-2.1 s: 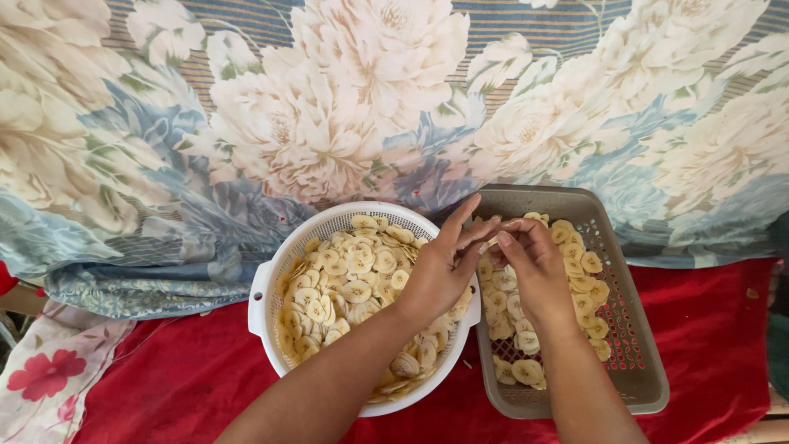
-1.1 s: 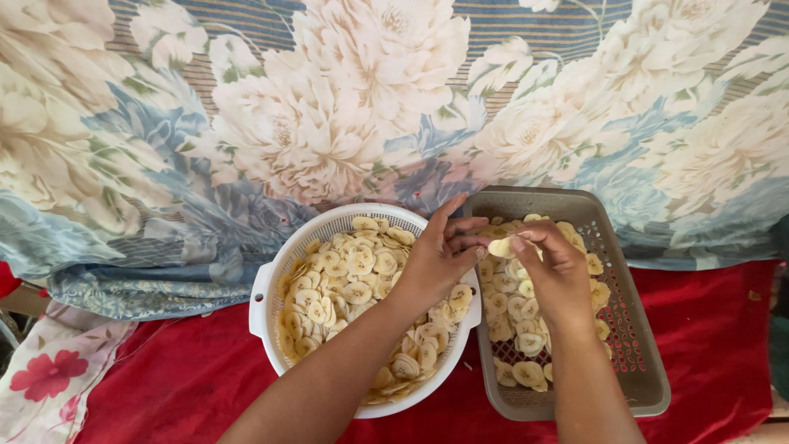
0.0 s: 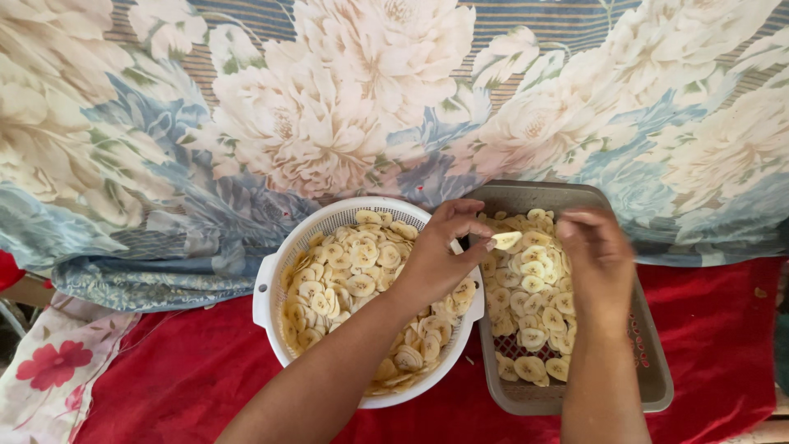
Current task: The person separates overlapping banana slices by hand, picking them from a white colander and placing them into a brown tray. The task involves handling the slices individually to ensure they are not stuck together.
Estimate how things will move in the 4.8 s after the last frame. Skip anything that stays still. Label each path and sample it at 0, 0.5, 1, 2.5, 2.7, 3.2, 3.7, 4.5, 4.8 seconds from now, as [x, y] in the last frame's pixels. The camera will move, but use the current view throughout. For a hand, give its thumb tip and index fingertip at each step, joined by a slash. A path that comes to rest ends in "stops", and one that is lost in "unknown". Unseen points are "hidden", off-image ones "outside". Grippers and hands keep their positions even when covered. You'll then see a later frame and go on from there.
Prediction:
stack of banana slices: hidden hidden hidden [468, 218] [473, 225] [471, 219] [495, 229] [474, 216] [492, 229]
left hand: [491, 248]/[490, 239] [441, 283]/[440, 281] [402, 359]/[406, 353] [449, 215]/[460, 209] [456, 219]/[468, 216] [456, 219]/[468, 211] [483, 246]/[495, 222] [467, 224]/[472, 208] [484, 253]/[491, 221]
right hand: [559, 232]/[567, 217] [576, 220]/[563, 227] [550, 227]/[543, 232] [453, 277]/[449, 268] [476, 254]/[476, 237] [545, 225]/[545, 219] [500, 237]/[509, 229] [530, 231]/[530, 218] [492, 241]/[503, 221]

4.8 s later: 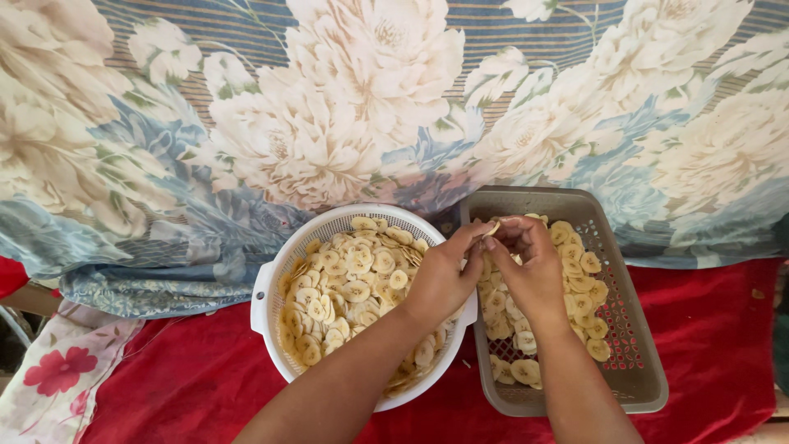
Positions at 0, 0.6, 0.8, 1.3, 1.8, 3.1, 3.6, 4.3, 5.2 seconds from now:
large clump of banana slices: hidden hidden hidden hidden hidden [424, 259] [456, 241] [440, 189] [451, 214]
left hand: [481, 253]/[487, 221] [465, 227]/[471, 213] [475, 234]/[481, 219] [424, 322]/[448, 321] [406, 351]/[415, 341] [407, 242]/[416, 241] [434, 223]/[445, 223] [430, 195]/[429, 165] [442, 222]/[448, 189]
right hand: [489, 241]/[500, 221] [557, 234]/[547, 218] [520, 235]/[523, 214] [573, 218]/[566, 219] [533, 228]/[529, 227] [454, 268]/[455, 232] [487, 243]/[490, 230] [471, 260]/[465, 235] [548, 223]/[545, 218]

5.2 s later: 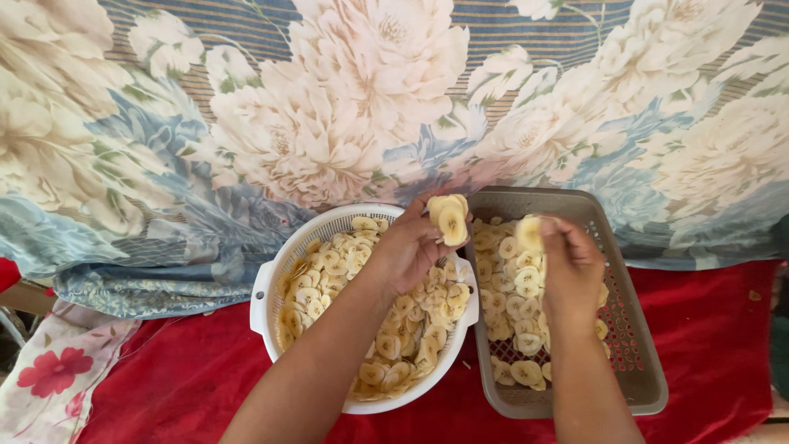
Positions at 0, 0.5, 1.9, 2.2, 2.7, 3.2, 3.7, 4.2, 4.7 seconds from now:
large clump of banana slices: [449, 218] [461, 219] [467, 227] [467, 227] [464, 221] [468, 225] stops
left hand: [440, 226]/[446, 193] [459, 234]/[458, 195] [466, 241]/[466, 204] [464, 243]/[465, 204] [464, 242]/[465, 200] [469, 246]/[469, 202] [464, 243]/[466, 202] [469, 251]/[474, 203] [462, 238]/[473, 207]
right hand: [545, 228]/[542, 222] [470, 254]/[477, 231] [495, 244]/[490, 237] [550, 224]/[541, 224] [471, 254]/[481, 236] [493, 240]/[492, 235] [512, 243]/[521, 226] [517, 235]/[514, 228] [477, 250]/[490, 236]

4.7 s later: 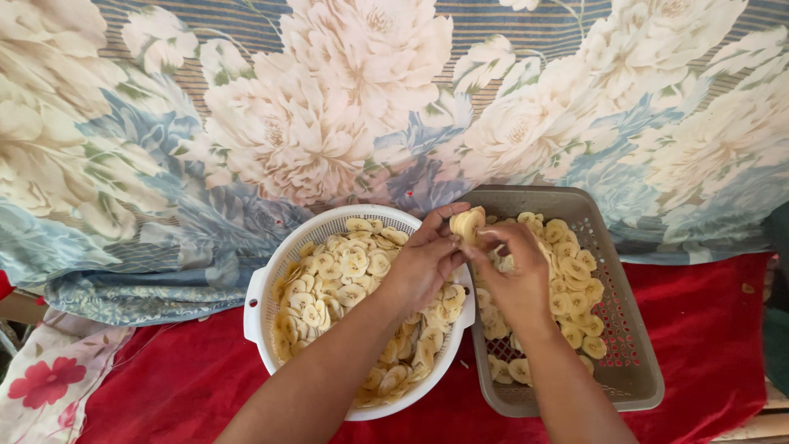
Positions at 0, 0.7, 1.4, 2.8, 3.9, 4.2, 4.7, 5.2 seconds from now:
left hand: [456, 238]/[467, 207] [459, 237]/[462, 211] [472, 251]/[475, 214] [466, 239]/[461, 206] [446, 215]/[450, 210] [459, 230]/[461, 226] [461, 231]/[464, 225] [461, 231]/[469, 227]
right hand: [472, 249]/[485, 235] [495, 236]/[493, 232] [477, 245]/[490, 224] [487, 246]/[485, 224] [548, 222]/[551, 210] [501, 240]/[502, 225] [501, 243]/[500, 228] [515, 230]/[520, 216]

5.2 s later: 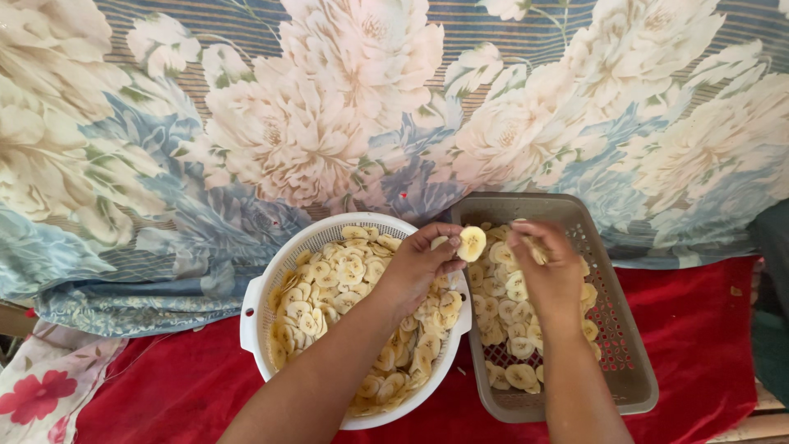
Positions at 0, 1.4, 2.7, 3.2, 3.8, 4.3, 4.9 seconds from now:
large clump of banana slices: [470, 243] [442, 234] hidden hidden hidden hidden hidden
stuck-together banana slices: hidden hidden hidden hidden [448, 276] [452, 276] [444, 237]
left hand: [456, 241]/[464, 237] [436, 223]/[432, 192] [345, 231]/[343, 225] [361, 237]/[357, 224] [433, 280]/[433, 270] [436, 284]/[437, 274] [431, 243]/[427, 240]
right hand: [508, 239]/[513, 226] [546, 234]/[553, 227] [528, 231]/[535, 228] [500, 241]/[503, 233] [468, 260]/[460, 242] [471, 263]/[463, 242] [559, 227]/[563, 222]

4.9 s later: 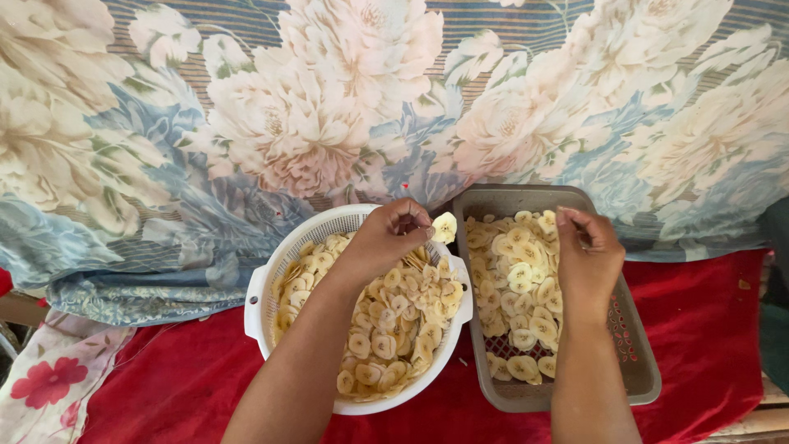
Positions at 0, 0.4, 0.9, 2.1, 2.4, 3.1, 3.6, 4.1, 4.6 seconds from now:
stack of round banana slices: hidden hidden hidden hidden hidden [478, 231] [459, 220] [457, 222] [446, 215]
banana slice: hidden hidden hidden hidden hidden hidden [511, 228] [523, 232] [542, 227]
left hand: [431, 234]/[428, 231] [433, 234]/[430, 230] [436, 240]/[432, 234] [375, 278]/[377, 249] [389, 276]/[387, 256] [467, 237]/[477, 228] [448, 224]/[456, 212] [448, 226]/[455, 215] [440, 222]/[444, 211]
right hand: [559, 218]/[563, 213] [516, 234]/[519, 219] [466, 255]/[463, 240] [557, 224]/[552, 218] [530, 232]/[529, 226] [506, 238]/[499, 225] [520, 232]/[521, 220] [532, 231]/[541, 227] [550, 220]/[555, 215]

